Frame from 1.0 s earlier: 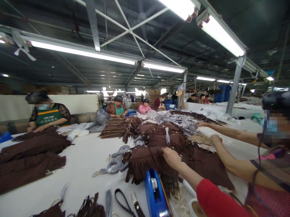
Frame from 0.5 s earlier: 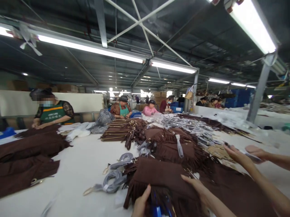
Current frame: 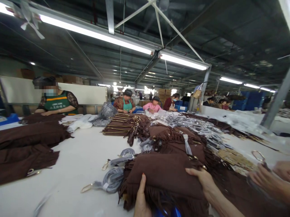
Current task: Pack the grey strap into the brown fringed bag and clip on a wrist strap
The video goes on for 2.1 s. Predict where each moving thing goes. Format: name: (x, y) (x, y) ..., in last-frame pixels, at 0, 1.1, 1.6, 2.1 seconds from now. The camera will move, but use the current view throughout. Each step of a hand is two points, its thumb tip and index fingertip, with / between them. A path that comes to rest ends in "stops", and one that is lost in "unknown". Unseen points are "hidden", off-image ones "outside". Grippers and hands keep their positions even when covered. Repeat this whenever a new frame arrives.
brown fringed bags: (164, 181) (117, 145) outside outside
coiled grey strap: hidden hidden (111, 194) (129, 182)

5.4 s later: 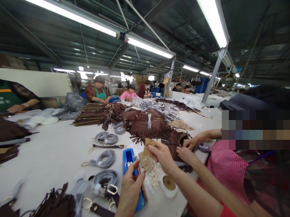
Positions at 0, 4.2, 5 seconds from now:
brown fringed bags: (48, 206) (48, 206) outside
brown paper hang tag: (150, 148) (102, 214) (102, 214)
left hand: (144, 171)/(140, 162) outside outside
right hand: (149, 146)/(147, 147) outside outside

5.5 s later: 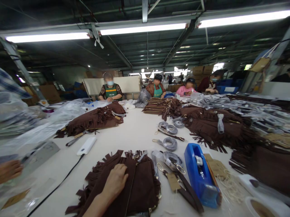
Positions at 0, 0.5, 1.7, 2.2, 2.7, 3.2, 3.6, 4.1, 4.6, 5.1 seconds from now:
brown fringed bags: (119, 187) (126, 180) (117, 195) (113, 200) (114, 191) outside stops
coiled grey strap: (172, 160) (172, 160) (172, 160) (172, 160) (170, 159) (172, 168) (168, 205) (154, 216) outside outside
left hand: (126, 173)/(128, 168) (127, 172)/(134, 163) (122, 186)/(132, 185) (105, 198)/(113, 196) (124, 192)/(124, 191) (145, 191)/(149, 193) (159, 206)/(159, 200) outside/(153, 197) outside/(143, 200) outside/(143, 203)

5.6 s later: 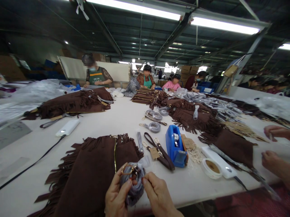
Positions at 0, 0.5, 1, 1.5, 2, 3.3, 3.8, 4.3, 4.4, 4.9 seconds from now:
coiled grey strap: (132, 183) (134, 185) (137, 186) (137, 184) (137, 188) (115, 211) (117, 213) (119, 215) stops
right hand: (143, 179)/(144, 189) (141, 180)/(140, 189) (144, 170)/(137, 175) (144, 168)/(139, 175) (136, 160)/(135, 170) (105, 185)/(103, 185) unknown

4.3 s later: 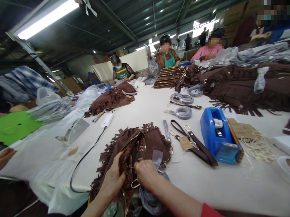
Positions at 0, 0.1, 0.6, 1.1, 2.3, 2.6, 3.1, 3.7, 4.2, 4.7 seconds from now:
brown fringed bags: (128, 160) (128, 161) (128, 161) (130, 159) (127, 161) (125, 161) (123, 158) (123, 157) (120, 157) (115, 157)
coiled grey strap: (152, 197) (153, 197) (153, 196) (153, 196) (154, 189) (146, 190) (137, 168) (139, 166) (135, 167) (121, 165)
left hand: (123, 172)/(122, 153) (123, 173)/(120, 154) (119, 177)/(123, 167) (123, 158)/(130, 144) (126, 145)/(130, 144) (126, 146)/(129, 145) (127, 146)/(131, 145) (129, 144)/(132, 145) (128, 145)/(131, 145) (123, 142)/(126, 143)

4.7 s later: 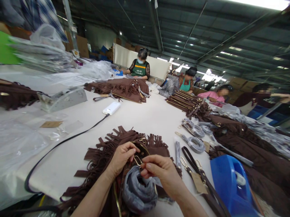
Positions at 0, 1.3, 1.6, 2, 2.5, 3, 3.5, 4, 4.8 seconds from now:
brown fringed bags: (127, 169) (128, 163) (130, 156) (131, 150) (130, 148) (130, 150) (130, 163) (132, 162) (131, 168)
coiled grey strap: (140, 190) (138, 181) (136, 173) hidden hidden hidden (139, 186) (140, 186) (139, 189)
left hand: (136, 149)/(137, 151) (137, 156)/(139, 158) (138, 155)/(140, 157) (136, 157)/(138, 158) (135, 160)/(138, 160) (136, 158)/(138, 159) (139, 155)/(140, 159) (138, 155)/(140, 160) (134, 158)/(138, 150)
right hand: (146, 165)/(143, 163) (143, 154)/(140, 157) (144, 155)/(140, 156) (143, 154)/(142, 157) unknown

